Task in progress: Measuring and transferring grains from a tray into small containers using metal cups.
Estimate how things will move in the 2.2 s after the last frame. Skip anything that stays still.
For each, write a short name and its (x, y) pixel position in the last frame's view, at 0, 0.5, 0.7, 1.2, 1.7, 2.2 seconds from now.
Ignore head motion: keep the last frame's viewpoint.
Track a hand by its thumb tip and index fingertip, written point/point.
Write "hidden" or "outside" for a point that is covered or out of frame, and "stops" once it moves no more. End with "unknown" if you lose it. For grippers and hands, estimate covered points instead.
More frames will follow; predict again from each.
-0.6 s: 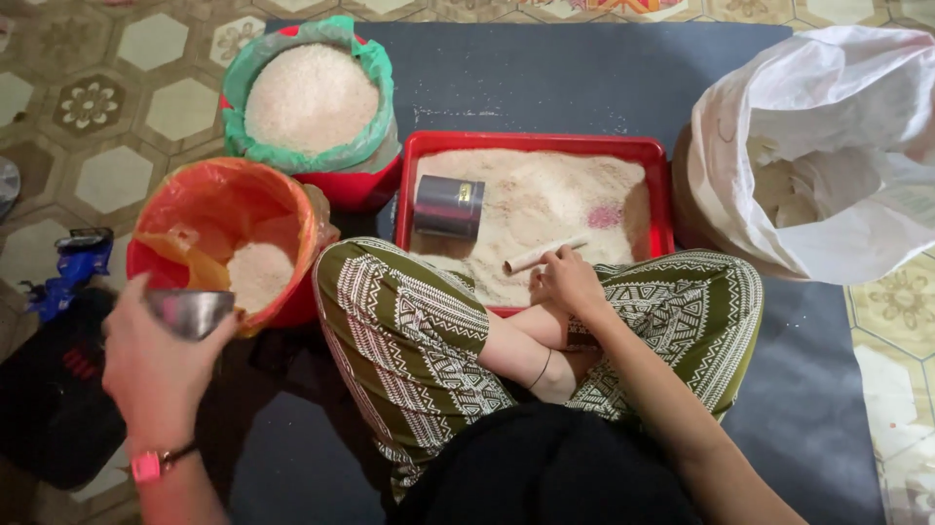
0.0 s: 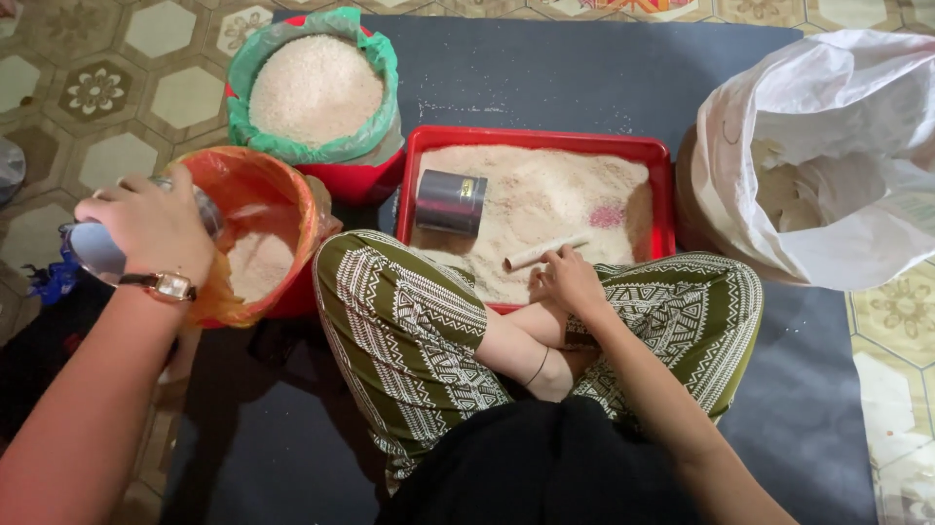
shiny steel cup: (139, 233) (490, 213) (549, 204) (599, 180) (563, 193) (541, 209)
grey metal cup with yellow label: (450, 203) (450, 203) (450, 203) (469, 186) (507, 179) (474, 153)
left hand: (200, 230)/(162, 187) (493, 235)/(519, 154) (549, 234)/(558, 164) (501, 203)/(451, 152) (533, 189)/(475, 146) (480, 159)/(416, 158)
right hand: (542, 275)/(549, 261) (519, 242)/(518, 212) (553, 230)/(554, 229) (596, 191)/(601, 196) (576, 204)/(575, 205) (542, 227)/(546, 227)

